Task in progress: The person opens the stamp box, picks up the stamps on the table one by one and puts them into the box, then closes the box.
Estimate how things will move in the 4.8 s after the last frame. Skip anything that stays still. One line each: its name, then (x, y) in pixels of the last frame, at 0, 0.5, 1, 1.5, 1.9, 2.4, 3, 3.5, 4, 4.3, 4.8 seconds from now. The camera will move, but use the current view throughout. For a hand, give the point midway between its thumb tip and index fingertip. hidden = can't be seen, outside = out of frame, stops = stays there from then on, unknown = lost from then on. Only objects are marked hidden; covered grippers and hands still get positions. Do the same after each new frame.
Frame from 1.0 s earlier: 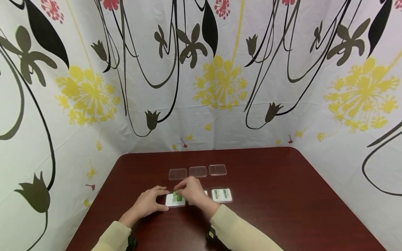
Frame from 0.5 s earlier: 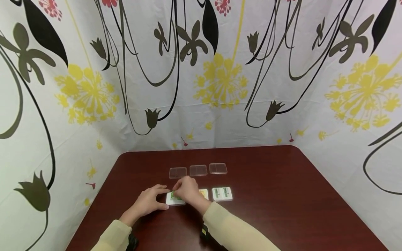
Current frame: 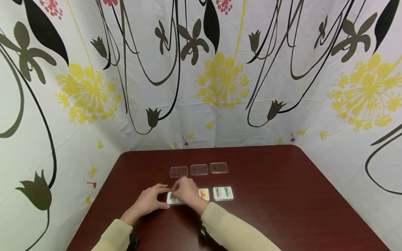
left hand: (175, 198) (175, 198) (175, 193) (174, 169) (175, 170) (177, 173) (177, 173) (177, 173) (177, 172) (177, 174) (175, 180)
right hand: (175, 193) (179, 188) (189, 177) (193, 167) (191, 170) (190, 172) (189, 173) (188, 172) (188, 171) (189, 173) (188, 179)

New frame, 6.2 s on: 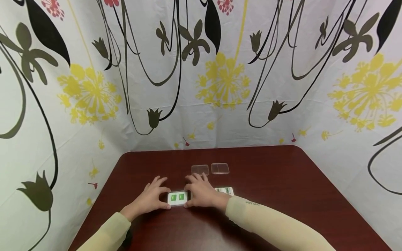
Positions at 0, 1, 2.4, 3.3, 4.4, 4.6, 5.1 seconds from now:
clear plastic lid: (200, 169) (200, 169) (200, 169) (200, 170) (200, 173) (200, 175) (200, 181)
left hand: (175, 200) (175, 200) (196, 168) (198, 171) (198, 174) (198, 175) (197, 181)
right hand: (188, 199) (189, 202) (207, 171) (209, 170) (209, 174) (209, 176) (210, 182)

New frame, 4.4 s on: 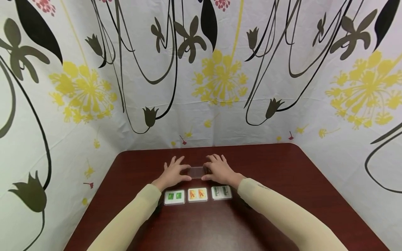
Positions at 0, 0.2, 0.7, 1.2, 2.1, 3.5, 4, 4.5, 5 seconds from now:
clear plastic lid: (197, 172) (196, 174) (197, 180) (197, 191) (197, 194) stops
left hand: (195, 173) (195, 174) (194, 180) (194, 190) (195, 195) (195, 195) (197, 179) (209, 165) (214, 164)
right hand: (206, 173) (206, 174) (207, 181) (208, 190) (207, 195) (207, 195) (210, 181) (224, 168) (226, 166)

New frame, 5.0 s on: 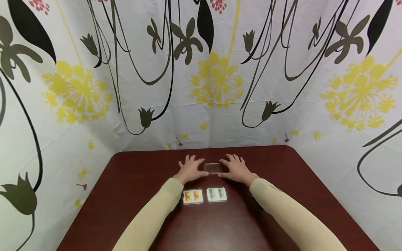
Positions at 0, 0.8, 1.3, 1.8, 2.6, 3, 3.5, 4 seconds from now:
clear plastic lid: (213, 169) (212, 170) (211, 171) (213, 173) (215, 184) (216, 193) stops
left hand: (210, 166) (209, 170) (210, 171) (211, 173) (213, 184) (214, 193) (214, 196) (214, 196)
right hand: (222, 167) (222, 169) (222, 169) (223, 173) (226, 184) (227, 192) (227, 195) (226, 196)

